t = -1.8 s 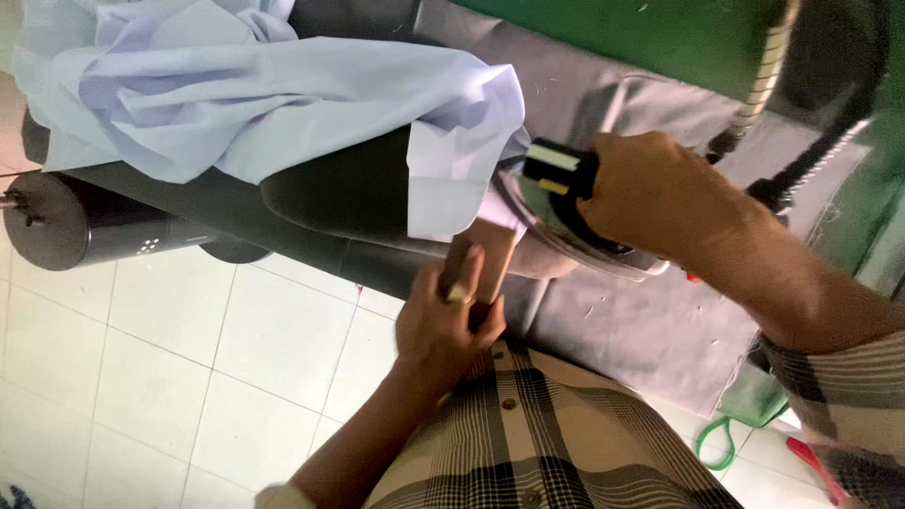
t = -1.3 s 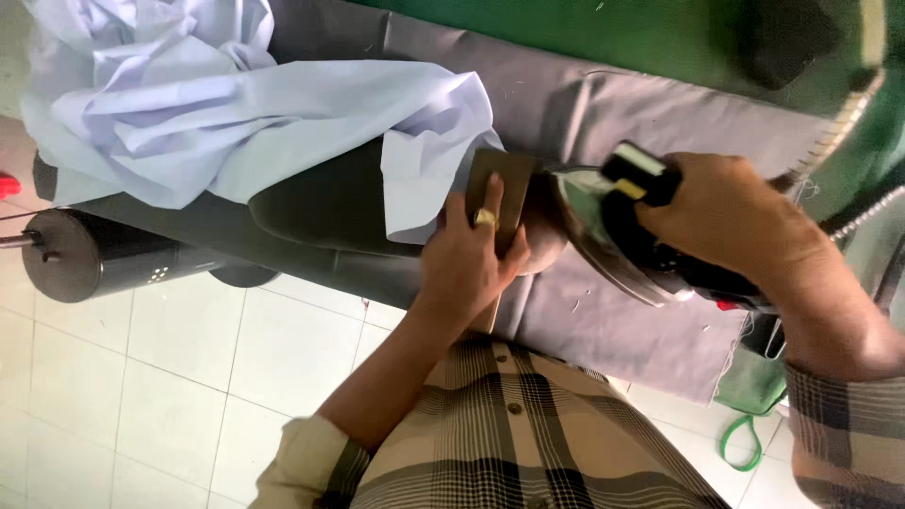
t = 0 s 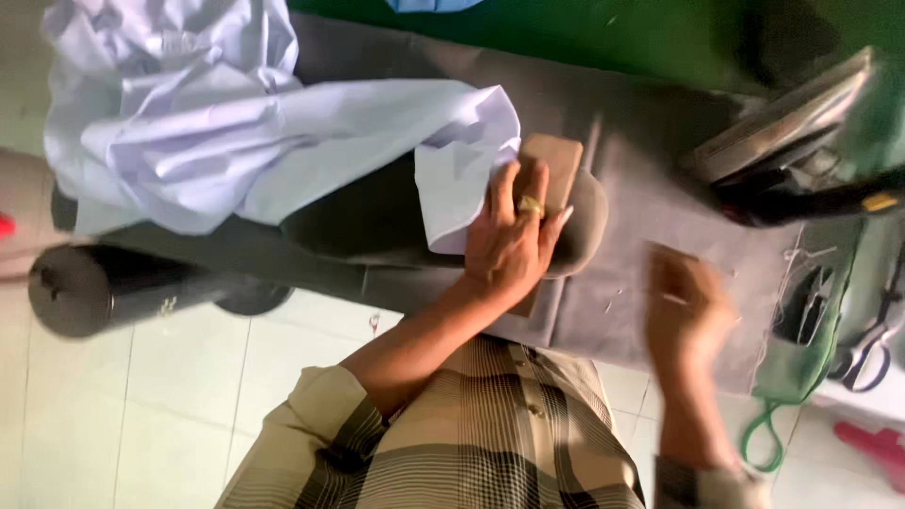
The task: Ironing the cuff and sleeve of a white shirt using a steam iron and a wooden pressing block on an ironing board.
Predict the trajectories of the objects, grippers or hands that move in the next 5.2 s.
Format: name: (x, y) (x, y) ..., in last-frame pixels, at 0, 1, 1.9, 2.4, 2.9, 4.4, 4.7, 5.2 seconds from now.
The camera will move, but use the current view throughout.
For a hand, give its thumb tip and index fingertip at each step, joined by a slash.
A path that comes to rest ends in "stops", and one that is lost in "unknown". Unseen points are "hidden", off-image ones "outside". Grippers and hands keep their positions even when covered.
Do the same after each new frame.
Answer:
wooden pressing block: (537, 212) (568, 211) (581, 96) stops
white shirt: (233, 127) (210, 100) (192, 127) (186, 133) (193, 134) (201, 139) (201, 121) (196, 143)
left hand: (566, 212)/(539, 165) (422, 249)/(421, 212) (479, 326)/(478, 320) (292, 67)/(304, 77) (226, 246)/(245, 236) (352, 201)/(340, 177) (344, 183)/(332, 152) (435, 176)/(434, 175)
right hand: (661, 264)/(657, 254) (536, 206)/(565, 146) (510, 262)/(518, 294) (609, 289)/(612, 299) (534, 245)/(502, 225) (490, 222)/(505, 194) (465, 223)/(500, 184) (464, 221)/(500, 188)

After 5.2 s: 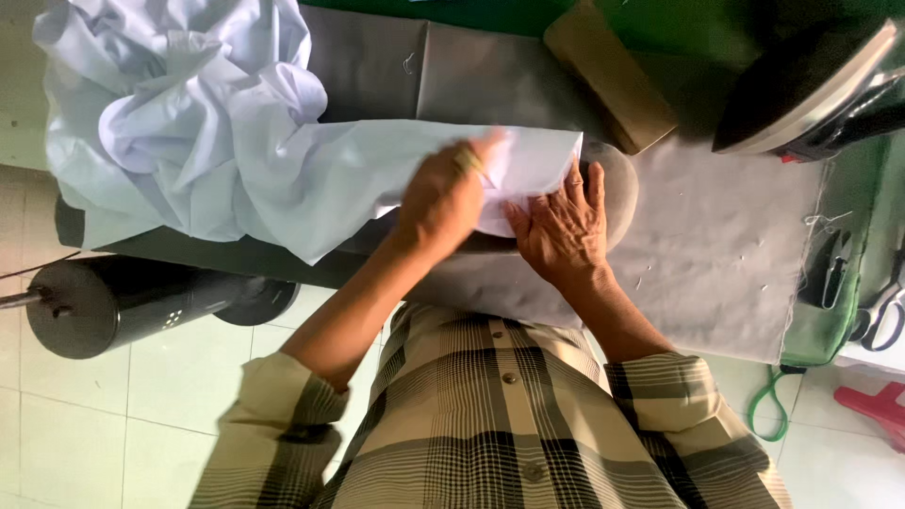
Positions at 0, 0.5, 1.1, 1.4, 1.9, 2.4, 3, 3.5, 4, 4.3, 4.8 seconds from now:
black steam iron: (806, 96) (806, 96) (806, 96) (806, 96) (806, 96) (810, 88) (676, 249) (592, 204) (539, 165) (574, 184) (607, 210)
white shirt: (233, 141) (239, 139) (228, 145) (226, 144) (229, 140) (249, 140) (228, 146) (225, 126) (215, 119) (214, 129) (217, 142)
left hand: (475, 163)/(473, 161) (481, 198)/(474, 179) (468, 188)/(453, 194) (467, 180)/(451, 177) (507, 224)/(514, 191) (527, 240)/(511, 193) (537, 254)/(508, 196) (540, 254)/(494, 180) (423, 239)/(425, 251) (412, 210)/(410, 213) (411, 187)/(414, 202)
right hand: (503, 207)/(535, 172) (506, 205)/(529, 151) (505, 205)/(532, 153) (504, 205)/(532, 157) (519, 202)/(533, 158) (856, 140)/outside (681, 217)/(725, 212) (526, 145)/(588, 151) (450, 132)/(526, 131) (496, 151)/(557, 140) (578, 250)/(626, 220)

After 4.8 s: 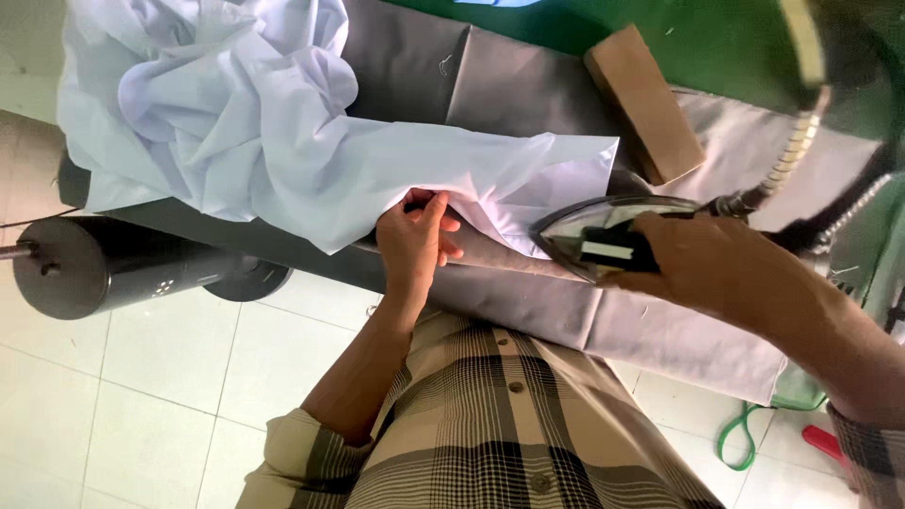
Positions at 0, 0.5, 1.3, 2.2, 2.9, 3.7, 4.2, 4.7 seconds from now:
black steam iron: (643, 247) (577, 226) (598, 234) (653, 272) (626, 289) (577, 239) (658, 264) (692, 324)
left hand: (441, 195)/(441, 210) (429, 195)/(433, 211) (431, 193)/(422, 216) (480, 259)/(469, 257) (480, 272)/(503, 251) (444, 231)/(446, 232) (502, 268)/(511, 276) (520, 264)/(516, 261)
right hand: (604, 280)/(653, 255) (518, 251)/(570, 219) (535, 186)/(594, 192) (624, 219)/(693, 229) (593, 284)/(633, 258) (517, 226)/(572, 240) (632, 221)/(696, 230) (668, 276)/(726, 293)

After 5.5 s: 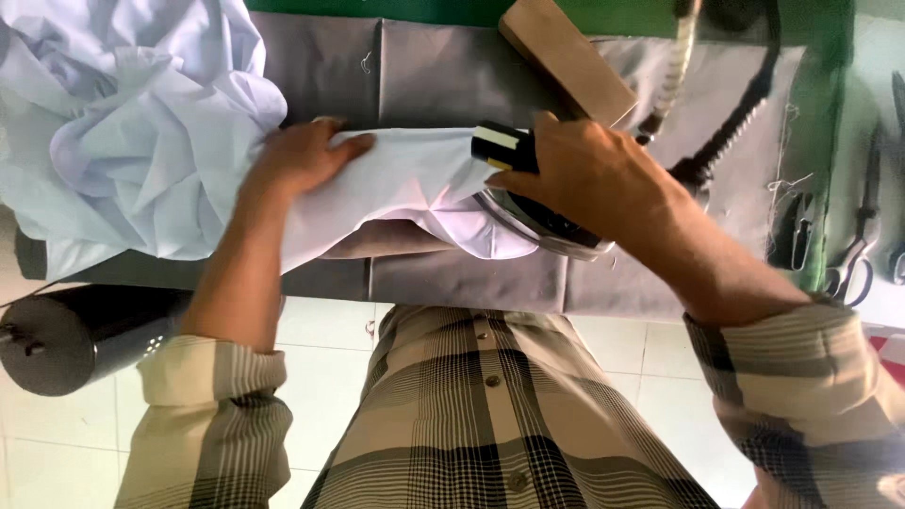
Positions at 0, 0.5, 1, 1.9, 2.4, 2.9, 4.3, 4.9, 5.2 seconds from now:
black steam iron: (566, 201) (574, 170) (493, 150) (577, 183) (557, 178) (525, 168) (565, 175) (583, 176) (591, 195)
left hand: (369, 136)/(342, 124) (327, 129)/(305, 132) (338, 135)/(313, 141) (338, 139)/(310, 145) (338, 138)/(314, 140) (338, 137)/(312, 145) (339, 138)/(312, 146) (347, 137)/(317, 132) (369, 147)/(340, 136)
right hand: (489, 180)/(547, 162) (516, 169)/(532, 140) (442, 141)/(444, 138) (555, 138)/(587, 123) (529, 169)/(548, 132) (468, 159)/(483, 138) (538, 131)/(570, 125) (535, 116)/(603, 175) (551, 121)/(595, 193)

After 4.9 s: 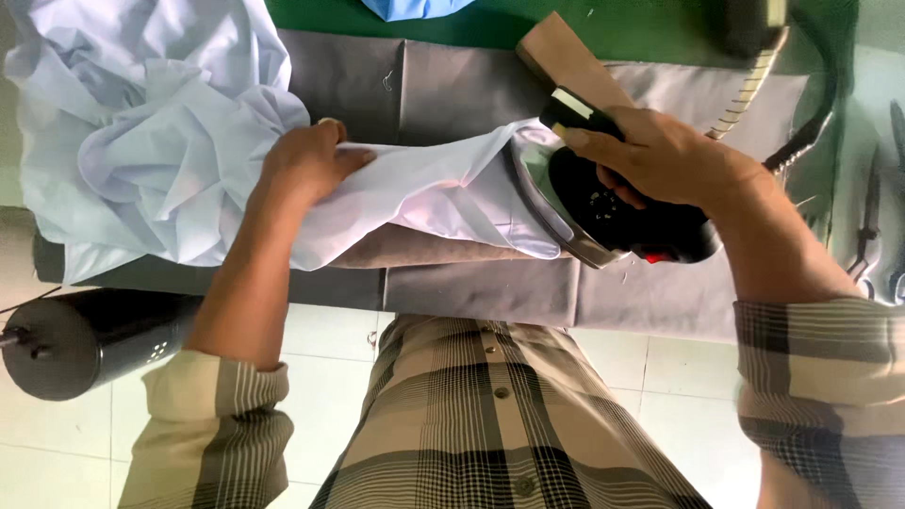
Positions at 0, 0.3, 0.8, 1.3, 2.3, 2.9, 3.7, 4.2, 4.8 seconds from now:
black steam iron: (605, 195) (612, 214) (623, 253) (536, 227) (524, 204) (560, 231) (563, 267) (575, 290) (614, 272)
white shirt: (209, 156) (211, 153) (204, 157) (195, 159) (198, 163) (200, 168) (192, 173) (197, 174) (202, 172)
left hand: (371, 152)/(340, 146) (392, 162)/(363, 150) (367, 144)/(347, 145) (329, 182)/(316, 197) (339, 176)/(322, 190) (337, 173)/(322, 190) (340, 178)/(323, 167) (483, 270)/(482, 265) (493, 222)/(489, 224)
right hand: (561, 138)/(625, 195) (576, 143)/(615, 212) (609, 192)/(637, 250) (526, 186)/(494, 159) (480, 140)/(527, 146) (528, 180)/(571, 182) (542, 244)/(582, 237) (559, 288)/(596, 273) (613, 250)/(632, 255)

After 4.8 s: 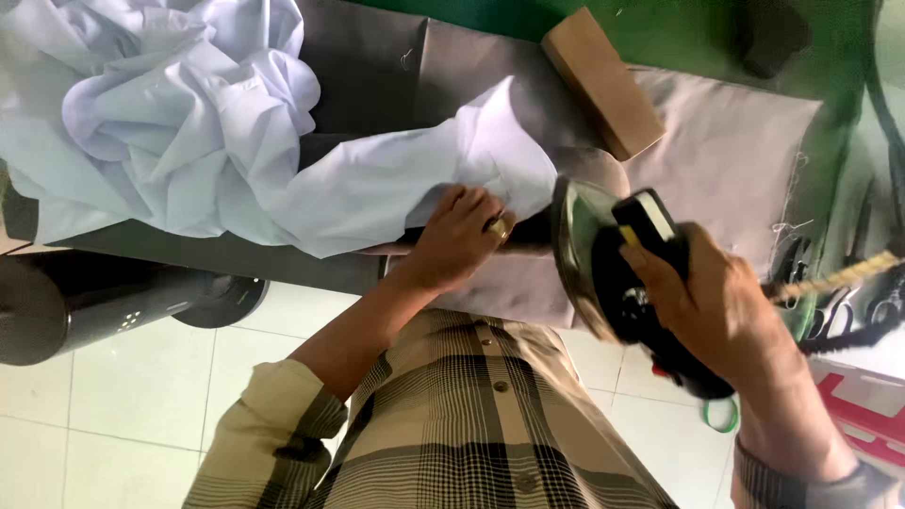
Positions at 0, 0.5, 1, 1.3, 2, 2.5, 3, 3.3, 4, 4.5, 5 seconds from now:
black steam iron: (633, 279) (578, 211) (559, 182) (559, 178) (579, 185) (581, 188) (583, 180) (640, 221) (784, 63) (775, 63) (775, 63)
wooden pressing block: (602, 83) (602, 83) (602, 83) (602, 83) (602, 83) (602, 83) (602, 83) (602, 83) (602, 83) (615, 66) (575, 146)
white shirt: (209, 134) (207, 131) (200, 134) (200, 132) (204, 131) (204, 127) (208, 125) (213, 116) (227, 119) (219, 124) (212, 131)
left hand: (510, 217)/(507, 218) (499, 260)/(506, 244) (489, 252)/(488, 241) (494, 248)/(489, 245) (498, 251)/(502, 232) (491, 258)/(506, 230) (488, 258)/(506, 230) (480, 236)/(504, 229) (487, 240)/(506, 226) (468, 260)/(505, 227) (485, 259)/(501, 233)
right hand: (636, 257)/(652, 263) (550, 165)/(595, 166) (522, 120)/(568, 127) (528, 109)/(573, 129) (549, 122)/(603, 117) (556, 125)/(601, 123) (545, 119)/(594, 114) (609, 210)/(641, 211) (774, 112)/(787, 107) (584, 81)/(599, 30) (526, 149)/(523, 118)

